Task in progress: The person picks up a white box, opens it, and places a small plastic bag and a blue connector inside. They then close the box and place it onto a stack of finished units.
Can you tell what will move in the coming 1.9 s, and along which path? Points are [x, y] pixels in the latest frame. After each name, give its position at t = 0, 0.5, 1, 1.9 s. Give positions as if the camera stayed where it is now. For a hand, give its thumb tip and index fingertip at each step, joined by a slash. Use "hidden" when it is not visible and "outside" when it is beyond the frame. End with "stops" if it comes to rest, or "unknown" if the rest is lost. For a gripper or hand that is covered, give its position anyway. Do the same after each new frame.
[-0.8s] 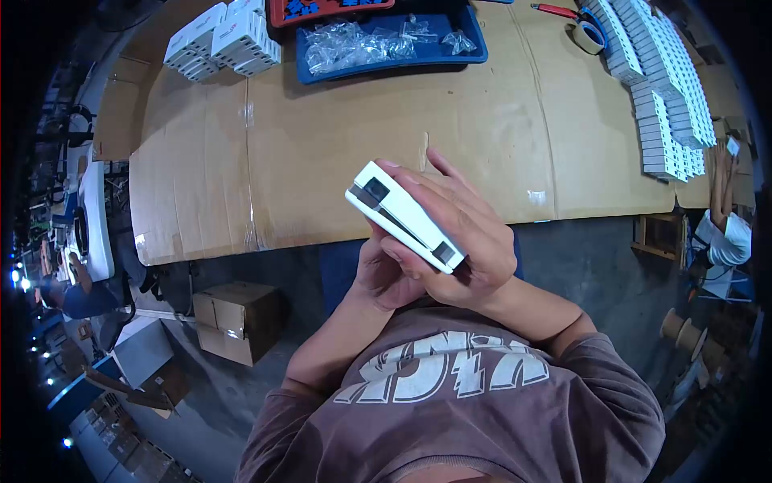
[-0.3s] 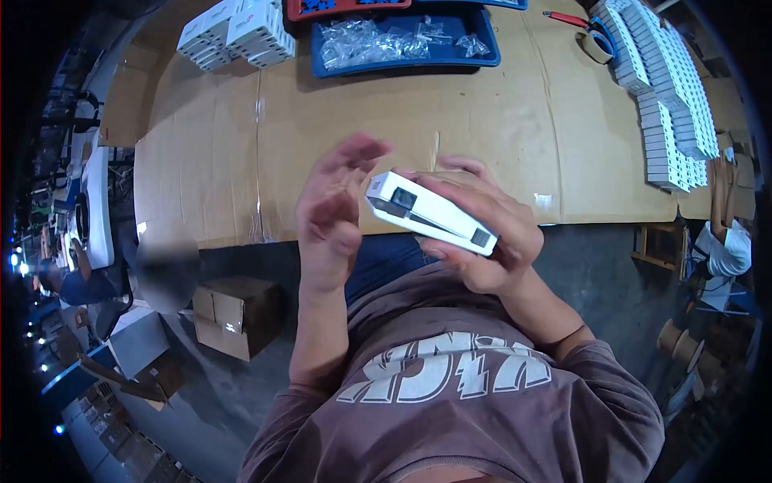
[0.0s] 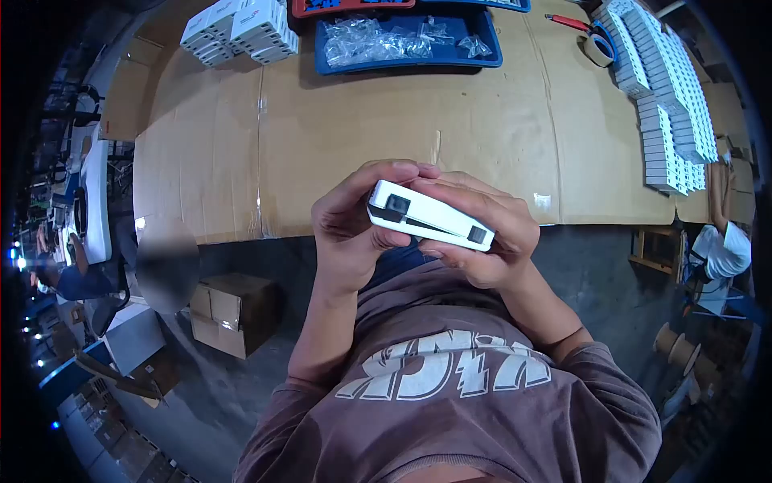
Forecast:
small white cardboard box: [431, 216] [429, 217] [432, 207] [420, 189]
left hand: [413, 255]/[407, 168] [403, 252]/[403, 174] [412, 224]/[410, 167] [431, 211]/[425, 166]
right hand: [420, 250]/[420, 184] [418, 258]/[417, 186] [419, 239]/[424, 176] [445, 198]/[447, 126]

